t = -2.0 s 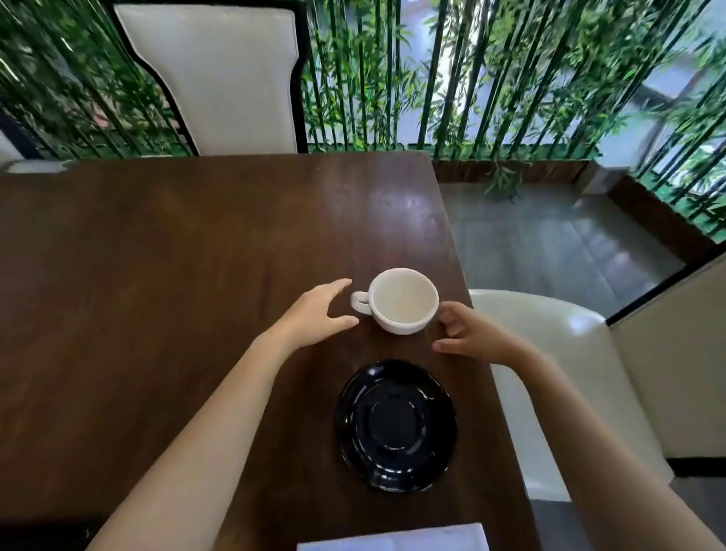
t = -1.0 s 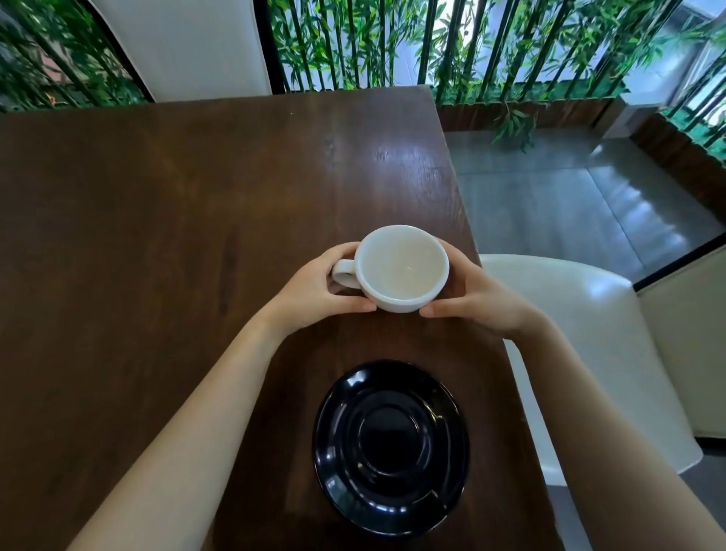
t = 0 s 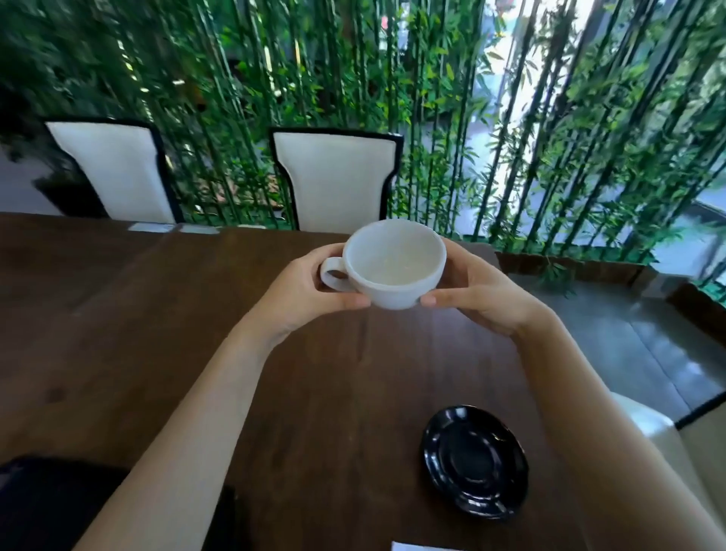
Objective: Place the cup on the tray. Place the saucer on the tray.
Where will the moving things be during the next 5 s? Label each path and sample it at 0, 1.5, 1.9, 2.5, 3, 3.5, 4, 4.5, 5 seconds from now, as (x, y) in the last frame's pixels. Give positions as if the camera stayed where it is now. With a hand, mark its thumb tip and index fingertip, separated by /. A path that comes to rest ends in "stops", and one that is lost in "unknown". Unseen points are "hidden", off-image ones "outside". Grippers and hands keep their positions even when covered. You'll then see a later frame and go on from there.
white cup: (394, 262) (30, 512) (42, 505) (51, 495) (46, 500) stops
left hand: (373, 300)/(367, 247) outside/(4, 508) outside/(13, 500) outside/(5, 501) outside (125, 438)/(152, 387) (385, 404)/(388, 368) (457, 416)/(452, 385) (444, 451)/(438, 413)
right hand: (418, 304)/(405, 242) outside/(36, 485) (62, 542)/(53, 476) (85, 525)/(79, 465) (122, 474)/(126, 412) (249, 438)/(253, 371) (487, 425)/(467, 366) (545, 451)/(528, 403) (517, 473)/(503, 432)

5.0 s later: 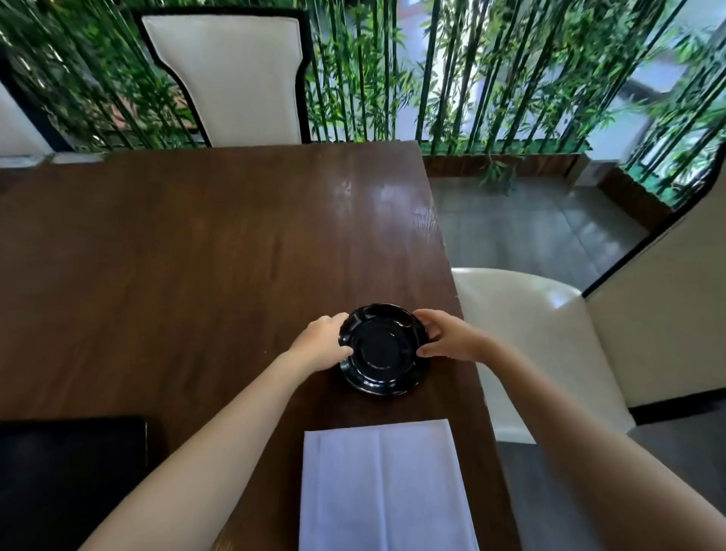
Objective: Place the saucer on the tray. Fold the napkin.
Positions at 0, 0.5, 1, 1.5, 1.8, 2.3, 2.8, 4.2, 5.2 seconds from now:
black saucer: (382, 349) (384, 348) (366, 335) (258, 340) (115, 394) outside outside outside outside
left hand: (352, 347)/(349, 315) (346, 342)/(353, 318) (325, 337)/(320, 300) (190, 363)/(186, 301) (15, 440)/(4, 360) outside outside outside outside
right hand: (419, 354)/(410, 321) (425, 353)/(406, 315) (418, 337)/(387, 301) (319, 340)/(272, 299) (181, 389)/(104, 358) outside outside outside (80, 498)/(80, 441)

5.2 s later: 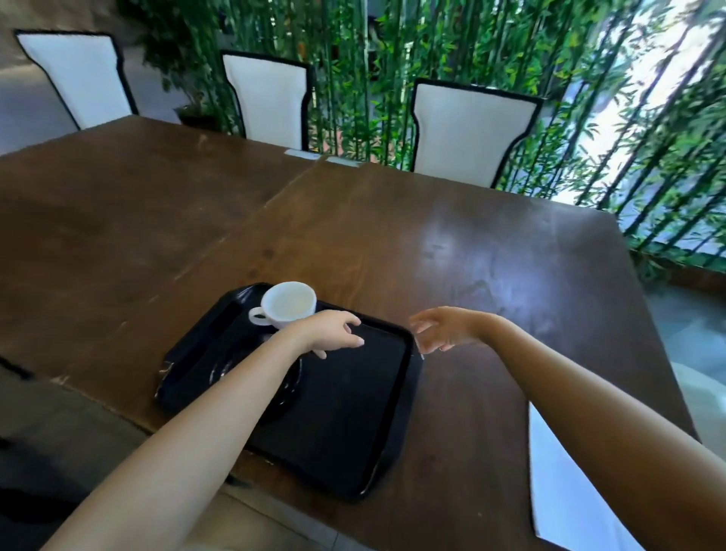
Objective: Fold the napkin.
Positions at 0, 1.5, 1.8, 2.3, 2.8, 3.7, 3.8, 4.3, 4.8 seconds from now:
white cloth napkin: (571, 494) (594, 473) (587, 455) (585, 457) (590, 461) (580, 459) (580, 459) (585, 459) (588, 458)
left hand: (363, 338)/(360, 320) (616, 479)/(595, 434) (583, 445)/(590, 424) (684, 496)/(665, 484) (697, 498)/(684, 491) (671, 520)/(660, 509) (668, 528)/(665, 516) (659, 545)/(651, 524) (658, 543)/(646, 523)
right hand: (423, 348)/(408, 320) (651, 443)/(644, 425) (672, 473)/(664, 459) (691, 498)/(681, 497) (681, 495)/(681, 502) (684, 494)/(680, 498) (687, 496)/(686, 503) (686, 513)/(675, 492) (697, 520)/(698, 521)

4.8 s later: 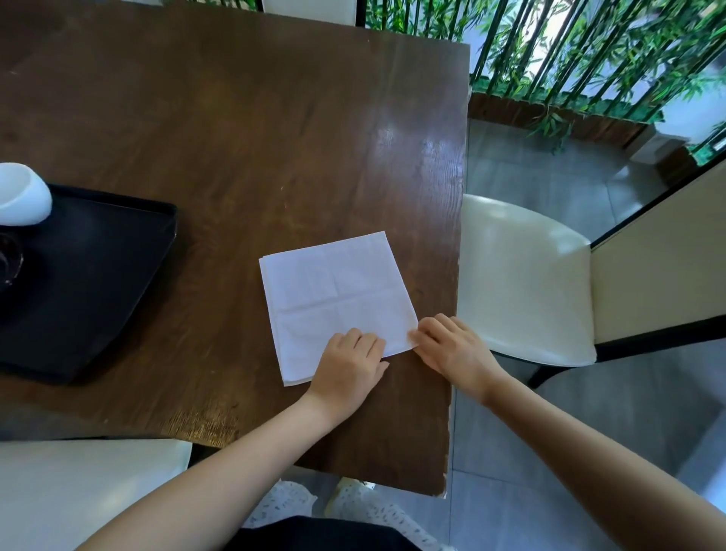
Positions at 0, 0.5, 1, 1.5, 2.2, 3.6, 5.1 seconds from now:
white cloth napkin: (338, 306) (338, 302) (348, 252) (371, 251) (357, 250) (348, 298) (354, 295)
left hand: (383, 365)/(377, 351) (374, 346)/(370, 350) (342, 221)/(350, 214) (323, 258)/(334, 238) (271, 226)/(285, 211) (279, 290)/(283, 287) (329, 281)/(315, 254)
right hand: (420, 341)/(421, 341) (416, 346)/(418, 340) (398, 203)/(389, 198) (428, 168)/(415, 161) (450, 184)/(441, 176) (419, 289)/(412, 291) (383, 280)/(390, 252)

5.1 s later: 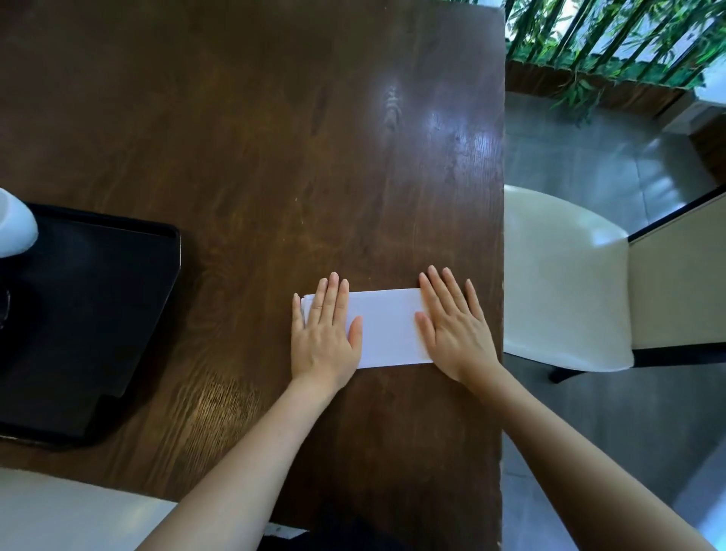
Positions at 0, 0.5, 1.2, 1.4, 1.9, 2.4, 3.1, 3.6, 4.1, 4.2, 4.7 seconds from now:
white cloth napkin: (387, 328) (375, 335) (357, 339) (359, 338) (355, 343) (347, 309) (350, 320) (348, 306) (349, 316) (353, 316) (382, 276)
left hand: (359, 315)/(340, 280) (353, 306)/(361, 269) (366, 441)/(359, 413) (345, 441)/(353, 419) (337, 406)/(346, 392) (312, 287)/(317, 281) (335, 284)/(333, 262) (337, 297)/(326, 263) (352, 272)/(343, 264) (354, 268)/(342, 268) (358, 249)/(360, 264)
right hand: (419, 310)/(424, 275) (419, 370)/(432, 323) (415, 422)/(400, 397) (415, 421)/(400, 396) (399, 397)/(393, 390) (376, 281)/(372, 280) (347, 283)/(343, 254) (350, 300)/(355, 260) (358, 301)/(361, 258) (361, 303)/(362, 258) (411, 249)/(404, 268)

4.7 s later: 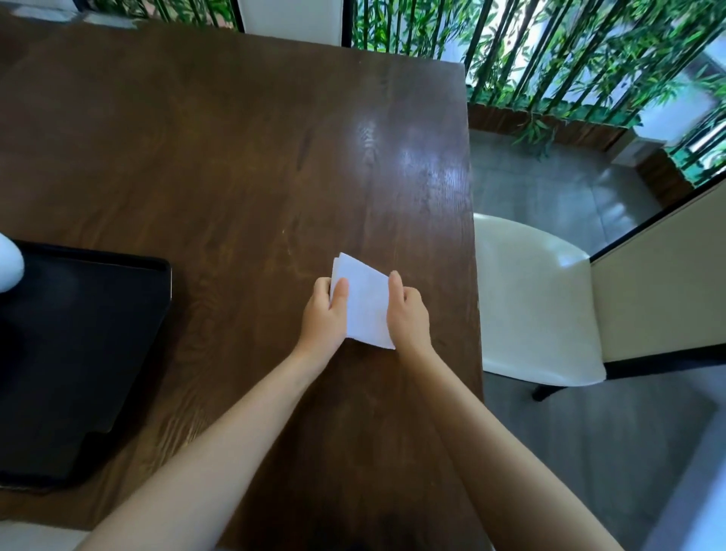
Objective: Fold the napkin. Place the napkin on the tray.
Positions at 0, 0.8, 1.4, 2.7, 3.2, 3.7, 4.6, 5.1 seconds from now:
white cup: (9, 264) (9, 264) (9, 264) (9, 264) (9, 264) (9, 264) outside outside
white cloth napkin: (366, 301) (387, 286) (185, 202) (60, 347) (70, 352) (75, 348) stops
left hand: (344, 277)/(345, 290) (335, 248)/(348, 265) (36, 131)/(113, 169) (8, 367)/(42, 371) (24, 368)/(46, 388) outside outside outside
right hand: (392, 275)/(387, 293) (427, 236)/(426, 280) (246, 81)/(278, 170) (73, 309)/(72, 293) (88, 313)/(93, 310) (48, 300)/(81, 285) (1, 275)/(18, 217) outside

